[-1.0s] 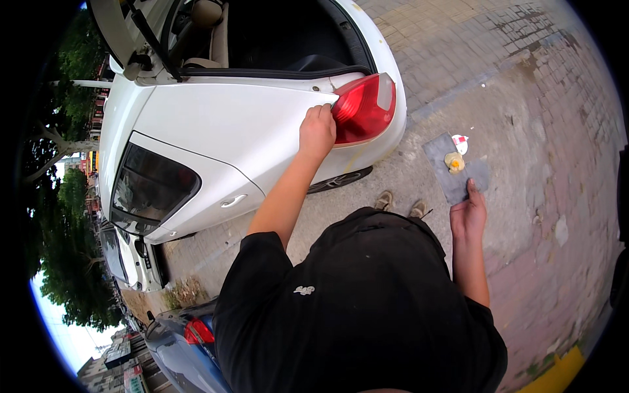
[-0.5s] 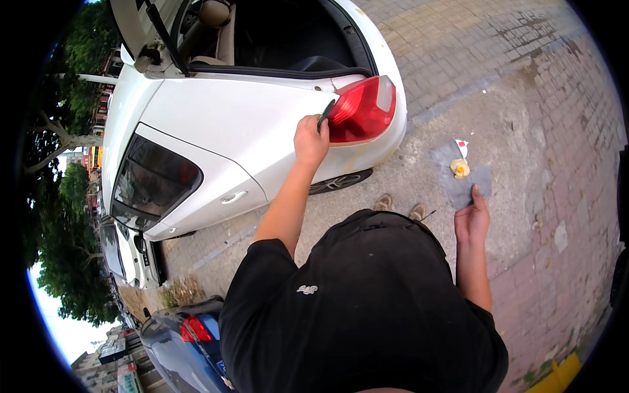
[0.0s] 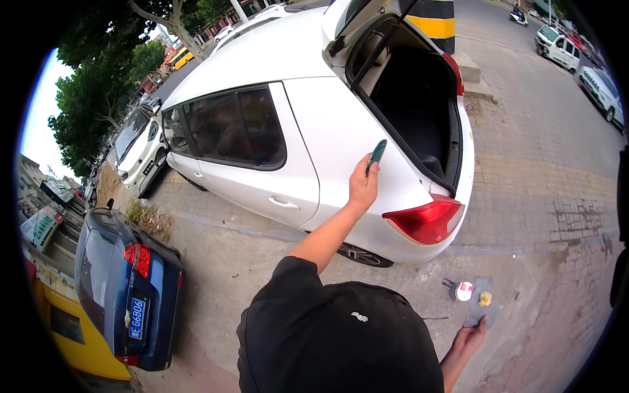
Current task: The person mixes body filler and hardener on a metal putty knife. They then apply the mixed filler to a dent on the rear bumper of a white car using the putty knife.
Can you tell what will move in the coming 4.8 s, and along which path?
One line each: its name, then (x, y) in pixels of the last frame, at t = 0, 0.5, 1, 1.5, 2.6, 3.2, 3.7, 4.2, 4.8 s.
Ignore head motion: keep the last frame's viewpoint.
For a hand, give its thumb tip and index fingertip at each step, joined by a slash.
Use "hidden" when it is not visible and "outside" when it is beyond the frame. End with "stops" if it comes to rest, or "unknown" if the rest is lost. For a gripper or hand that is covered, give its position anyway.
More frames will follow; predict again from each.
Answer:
small dark green scraper: (375, 157) (304, 48) (301, 46) (308, 47) stops
metal putty knife with a blob of filler: (482, 303) (473, 288) (447, 294) (441, 334) outside outside outside outside outside
bare metal putty knife: hidden hidden hidden (448, 357) outside hidden hidden outside outside
left hand: (376, 164)/(371, 155) (307, 54)/(301, 43) (300, 50)/(289, 39) (435, 282)/(448, 278) outside outside (387, 389)/outside outside outside
right hand: (487, 317)/(487, 309) (477, 305)/(478, 297) (454, 315)/(462, 309) (439, 357)/(447, 351) outside (352, 390)/outside (364, 381)/outside outside outside

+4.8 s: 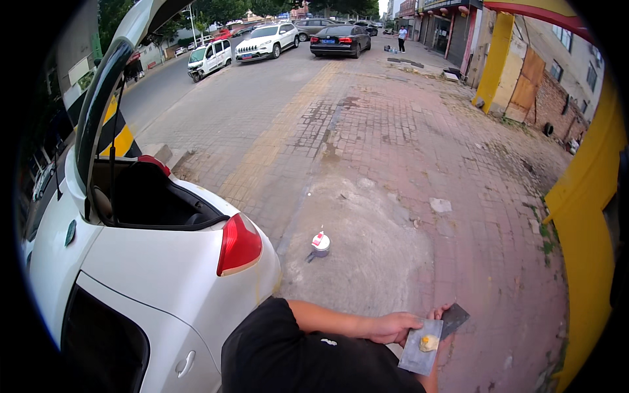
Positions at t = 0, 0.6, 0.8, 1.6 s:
metal putty knife with a blob of filler: (422, 346) (436, 307) (433, 299) (426, 298)
bare metal putty knife: (451, 320) (462, 329) (466, 332) (428, 317)
left hand: (421, 323)/(430, 331) (426, 282)/(439, 289) (416, 278)/(429, 282) (412, 293)/(419, 297)
right hand: (457, 328)/(446, 309) (454, 329)/(448, 321) (472, 334)/(474, 326) (423, 335)/(430, 318)

